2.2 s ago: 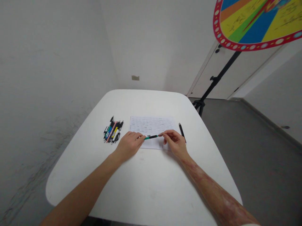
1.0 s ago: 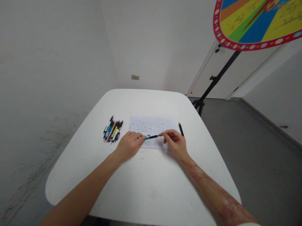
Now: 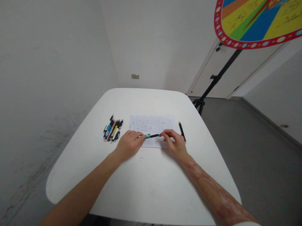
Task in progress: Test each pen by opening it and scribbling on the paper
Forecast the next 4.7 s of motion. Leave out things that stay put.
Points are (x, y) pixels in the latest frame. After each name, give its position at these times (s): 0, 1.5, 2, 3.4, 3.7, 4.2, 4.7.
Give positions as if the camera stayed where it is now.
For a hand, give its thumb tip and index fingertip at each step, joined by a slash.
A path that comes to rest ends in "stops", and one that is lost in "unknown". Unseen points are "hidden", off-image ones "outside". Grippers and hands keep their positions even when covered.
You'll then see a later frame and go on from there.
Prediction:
green pen with black grip: (149, 137) (141, 131) (141, 132) (147, 137) (147, 137) (149, 138) (150, 139)
left hand: (144, 140)/(146, 137) (138, 134)/(140, 132) (138, 134)/(140, 133) (143, 138)/(145, 137) stops
right hand: (163, 134)/(161, 135) (153, 141)/(150, 129) (152, 141)/(147, 140) (158, 136)/(158, 136) (159, 136)/(158, 136) (160, 135)/(164, 142) (160, 138)/(163, 144)

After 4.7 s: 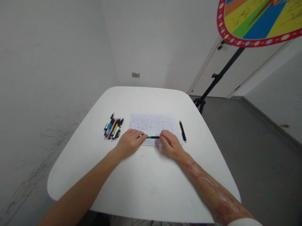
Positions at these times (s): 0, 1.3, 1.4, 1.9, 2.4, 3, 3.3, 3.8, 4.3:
green pen with black grip: (150, 137) (150, 138) (151, 138) (151, 137) (149, 136) (166, 116) (170, 122) (172, 122) (172, 122)
left hand: (144, 139)/(147, 136) (145, 140)/(148, 137) (145, 140)/(148, 137) (146, 139)/(148, 136) (144, 138)/(143, 136) (142, 135)/(142, 131) (142, 136)/(142, 132) stops
right hand: (161, 136)/(163, 143) (160, 136)/(163, 142) (159, 135)/(165, 143) (159, 135)/(165, 143) (152, 141)/(148, 134) (169, 111)/(163, 113) (180, 111)/(174, 125) (178, 113)/(176, 124) (178, 114)/(176, 124)

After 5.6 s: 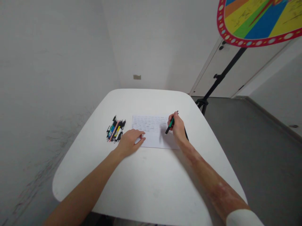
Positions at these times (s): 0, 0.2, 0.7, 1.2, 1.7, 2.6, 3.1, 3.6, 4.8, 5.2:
green pen with black grip: (171, 123) (180, 121) (187, 131) (187, 131) (187, 131) (189, 129) (190, 128) (176, 129) (147, 131) (146, 132)
black and white pen: hidden hidden hidden hidden (124, 127) (142, 131) (134, 130) (131, 130) (128, 130) (126, 128)
left hand: (144, 138)/(145, 135) (144, 138)/(145, 135) (144, 138)/(144, 135) (134, 129)/(133, 129) (124, 129)/(121, 132) (140, 134)/(138, 134) (134, 131)/(132, 133) (130, 131)/(129, 133) (128, 132)/(127, 132) (127, 132)/(130, 132)
right hand: (173, 110)/(171, 120) (183, 119)/(178, 119) (187, 137)/(184, 131) (188, 137)/(186, 131) (189, 136)/(187, 131) (174, 130)/(171, 126) (191, 132)/(193, 133) (182, 122)/(178, 133) (141, 129)/(144, 133) (140, 130)/(143, 134)

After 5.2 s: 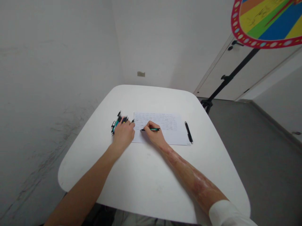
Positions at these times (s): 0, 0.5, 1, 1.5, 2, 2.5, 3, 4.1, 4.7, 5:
green pen with black grip: (151, 129) (151, 128) (151, 127) (151, 127) (151, 127) (151, 127) (152, 127) (164, 130) (204, 131) (195, 132)
left hand: (132, 128)/(134, 128) (135, 128)/(134, 129) (135, 128)/(134, 130) (135, 128)/(133, 130) (135, 128)/(134, 129) (135, 128)/(134, 130) (135, 128)/(134, 130) (146, 140)/(139, 131) (149, 144)/(150, 135) (148, 143)/(150, 136)
right hand: (145, 127)/(148, 131) (143, 126)/(143, 127) (144, 126)/(147, 129) (144, 126)/(147, 129) (145, 126)/(148, 129) (146, 125)/(149, 129) (146, 126)/(149, 129) (162, 136)/(160, 124) (197, 135)/(193, 122) (191, 136)/(188, 126)

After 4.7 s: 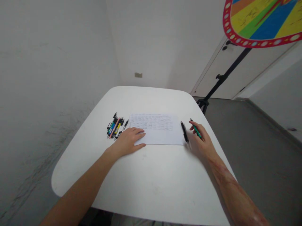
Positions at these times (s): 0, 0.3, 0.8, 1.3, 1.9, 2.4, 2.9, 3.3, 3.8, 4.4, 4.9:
green pen with black grip: (196, 130) (189, 132) (187, 130) (189, 132) stops
black and white pen: (125, 127) (125, 127) (124, 126) (138, 127) (152, 135) (153, 135) (153, 134) (152, 135) (150, 135) stops
left hand: (145, 144)/(146, 136) (144, 144)/(146, 136) (126, 127)/(123, 128) (138, 128)/(136, 128) (151, 138)/(149, 136) (150, 136)/(150, 135) (152, 138)/(149, 135) (150, 136)/(148, 136) (150, 138)/(147, 135) (148, 137)/(146, 137) (148, 137)/(147, 136)
right hand: (193, 134)/(189, 122) (187, 135)/(184, 125) (186, 133)/(186, 125) (185, 130)/(184, 124) (161, 132)/(163, 139) (161, 133)/(161, 138) (160, 133)/(160, 138) (159, 134)/(158, 137) (158, 134)/(157, 136) stops

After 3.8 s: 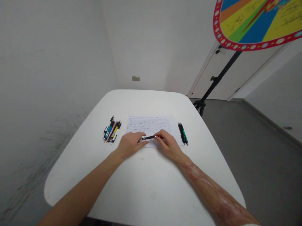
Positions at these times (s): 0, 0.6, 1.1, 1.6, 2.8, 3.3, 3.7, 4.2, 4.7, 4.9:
black and white pen: (146, 138) (146, 138) (145, 138) (145, 138) (141, 140) (139, 140) stops
left hand: (147, 140)/(145, 138) (145, 140)/(144, 139) (145, 140)/(144, 139) (145, 140)/(143, 140) (148, 142)/(140, 143) (145, 140)/(138, 143) stops
right hand: (155, 137)/(154, 139) (155, 137)/(153, 137) (154, 138)/(153, 137) (155, 138)/(153, 137) (151, 143)/(150, 141) (153, 140)/(151, 138) (157, 137)/(155, 137) (157, 139)/(152, 137) stops

